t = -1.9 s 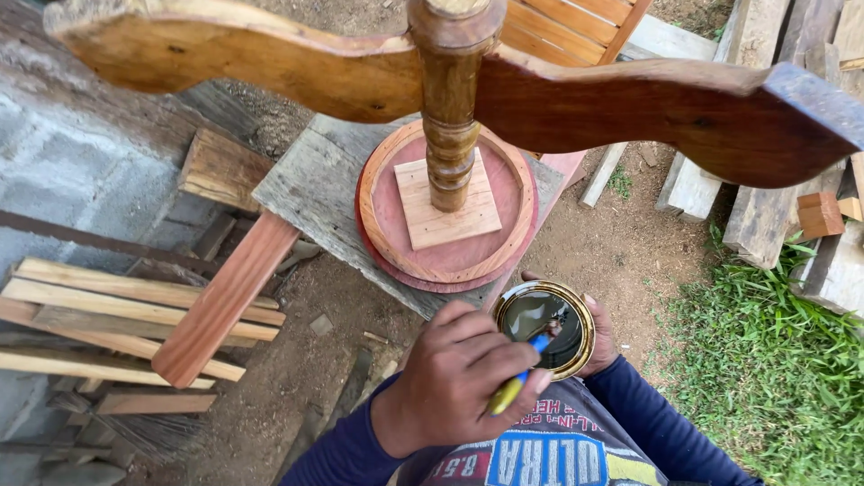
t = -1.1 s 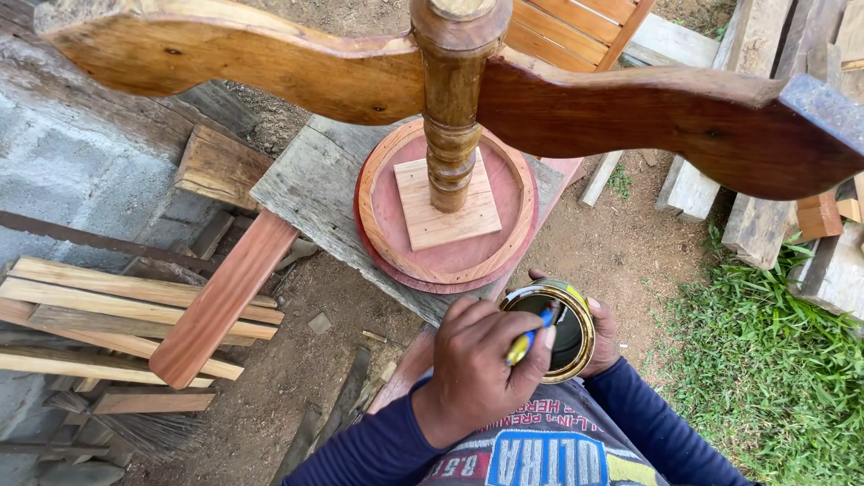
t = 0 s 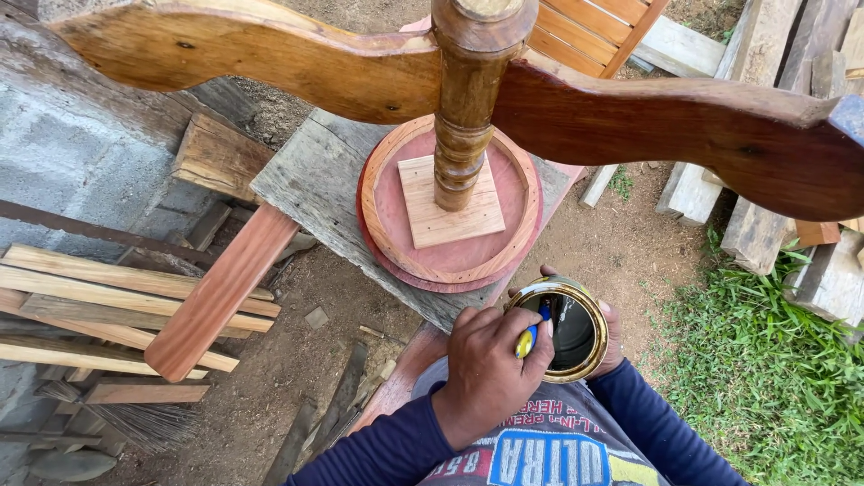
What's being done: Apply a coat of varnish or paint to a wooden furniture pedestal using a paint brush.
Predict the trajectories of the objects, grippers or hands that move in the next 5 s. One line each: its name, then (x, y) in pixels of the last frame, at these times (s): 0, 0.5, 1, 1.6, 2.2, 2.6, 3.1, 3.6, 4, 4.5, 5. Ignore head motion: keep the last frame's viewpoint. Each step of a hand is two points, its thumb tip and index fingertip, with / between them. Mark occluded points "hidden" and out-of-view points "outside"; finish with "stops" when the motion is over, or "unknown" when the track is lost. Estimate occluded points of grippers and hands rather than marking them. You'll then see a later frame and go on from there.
paint brush with blue and yellow handle: (539, 321) (540, 320) (498, 315) (444, 298) (437, 276) (364, 205) (397, 178) (354, 162) (371, 178) (402, 172) (374, 165)
open green and yellow varnish can: (560, 331) (560, 332) (548, 308) (553, 287) stops
left hand: (551, 328)/(538, 327) (552, 328)/(540, 326) (474, 312)/(477, 309) (380, 299)/(397, 295) (384, 279)/(407, 275) (350, 255)/(343, 226) (408, 222)/(391, 196) (371, 214)/(350, 189) (388, 226)/(366, 205) (419, 219)/(401, 194) (398, 212)/(380, 186)
right hand: (605, 298)/(539, 269) (603, 301)/(538, 271) (599, 294)/(551, 276) (599, 282)/(558, 268) stops

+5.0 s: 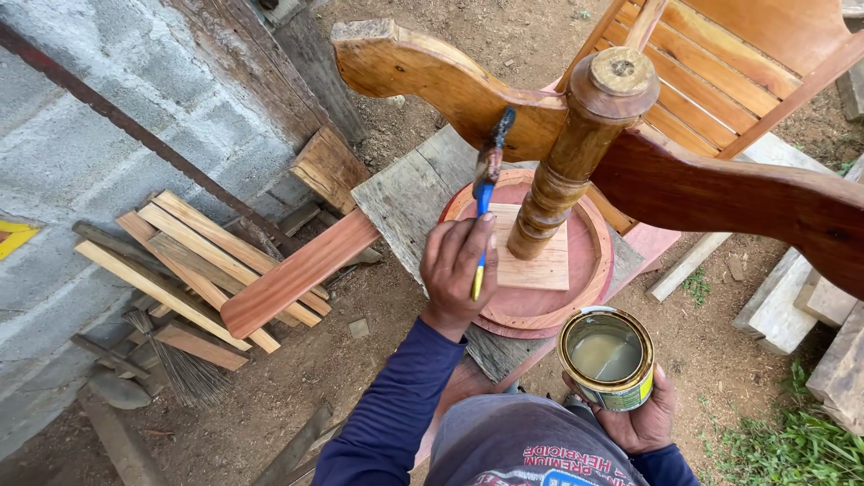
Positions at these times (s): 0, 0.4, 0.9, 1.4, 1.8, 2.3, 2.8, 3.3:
paint brush with blue and yellow handle: (486, 194) (474, 195) (540, 204) (544, 200) (495, 201) (487, 199) (525, 222) (494, 202)
left hand: (493, 239)/(487, 213) (494, 242)/(484, 219) (542, 249)/(541, 223) (553, 245)/(553, 217) (498, 243)/(496, 219) (498, 245)/(494, 222) (527, 261)/(530, 232) (501, 249)/(493, 224)

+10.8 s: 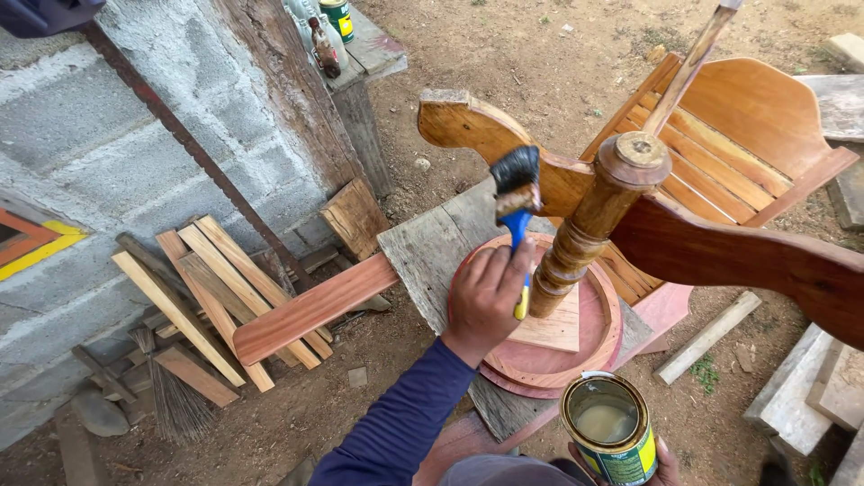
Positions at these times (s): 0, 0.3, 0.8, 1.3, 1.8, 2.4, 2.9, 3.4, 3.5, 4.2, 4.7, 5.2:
paint brush with blue and yellow handle: (518, 223) (537, 245) (503, 222) (565, 274) (553, 356) (561, 371) (556, 405) (543, 386) (550, 384) (599, 425) (571, 418) (575, 414)
open green and yellow varnish can: (609, 427) (608, 419) (627, 430) (637, 423) (630, 421) (609, 404) (564, 414) (556, 404) (556, 402) (568, 415) (558, 434) (561, 430)
left hand: (530, 263)/(527, 234) (539, 289)/(543, 256) (501, 264)/(500, 242) (562, 309)/(561, 281) (551, 360)/(543, 350) (540, 375)/(538, 361) (540, 427)/(532, 404) (525, 418)/(512, 394) (535, 419)/(521, 393) (606, 451)/(609, 412) (567, 437)/(575, 408) (566, 427)/(582, 403)
right hand: (662, 441)/(622, 408) (662, 430)/(619, 397) (681, 443)/(647, 408) (693, 433)/(648, 401) (679, 418)/(634, 398) (655, 396)/(606, 378) (602, 384)/(554, 368) (583, 353)/(527, 345) (582, 349)/(526, 340) (575, 370)/(532, 374) (555, 371)/(522, 381) (571, 376)/(537, 382)

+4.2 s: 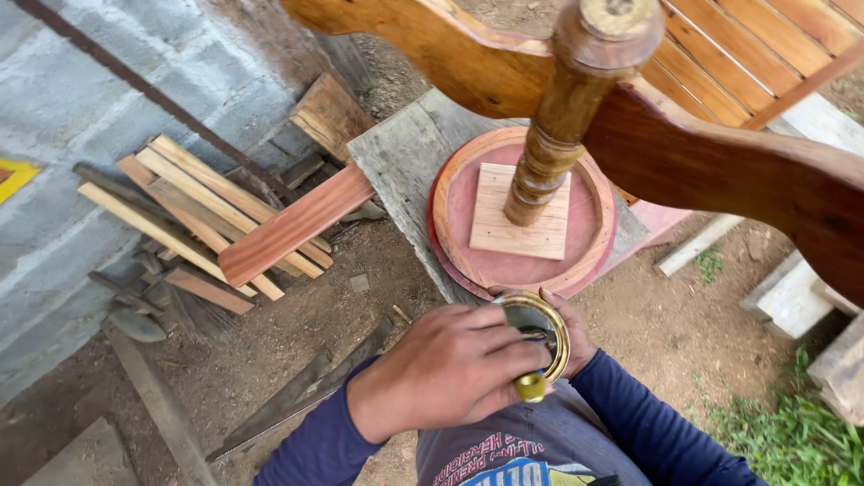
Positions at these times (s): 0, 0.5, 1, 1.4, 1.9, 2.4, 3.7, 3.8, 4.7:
paint brush with blue and yellow handle: (529, 371) (512, 354) (518, 350) (519, 341) (513, 329) (438, 310) (457, 276) (449, 271) (328, 104)
open green and yellow varnish can: (532, 335) (523, 351) (527, 346) (532, 344) (526, 333) (512, 314) (532, 255) (528, 247) (542, 265)
left hand: (533, 397)/(541, 357) (506, 374)/(518, 344) (507, 362)/(527, 339) (508, 353)/(533, 328) (505, 348)/(523, 320) (391, 307)/(405, 298) (409, 295)/(420, 283) (401, 292)/(412, 279) (306, 166)/(307, 150)
right hand: (542, 290)/(498, 295) (524, 290)/(490, 301) (542, 294)/(506, 300) (547, 289)/(512, 298) (542, 284)/(506, 293) (540, 277)/(497, 279) (567, 243)/(514, 241) (559, 239)/(509, 236) (568, 252)/(512, 252)

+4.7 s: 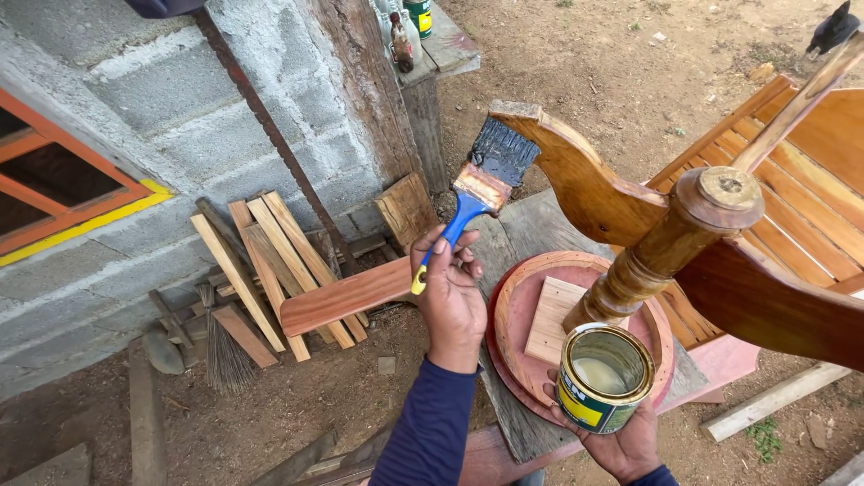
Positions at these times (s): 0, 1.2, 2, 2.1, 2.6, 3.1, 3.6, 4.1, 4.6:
paint brush with blue and yellow handle: (470, 204) (503, 205) (507, 316) (499, 325) (474, 269) (523, 214) (531, 243) (522, 224) (456, 196)
open green and yellow varnish can: (603, 378) (596, 392) (587, 394) (585, 389) (583, 389) (594, 396) (587, 394) stops
left hand: (439, 244)/(441, 232) (517, 254)/(500, 232) (454, 336)/(461, 321) (448, 342)/(457, 330) (444, 307)/(443, 292) (544, 267)/(527, 242) (541, 295)/(531, 273) (528, 273)/(518, 247) (457, 242)/(447, 225)
right hand: (631, 372)/(575, 358) (626, 385)/(570, 374) (617, 382)/(561, 373) (618, 378)/(560, 370) (622, 378)/(564, 371) (626, 385)/(574, 373) (620, 386)/(569, 376) (624, 391)/(573, 381) (619, 394)/(571, 381)

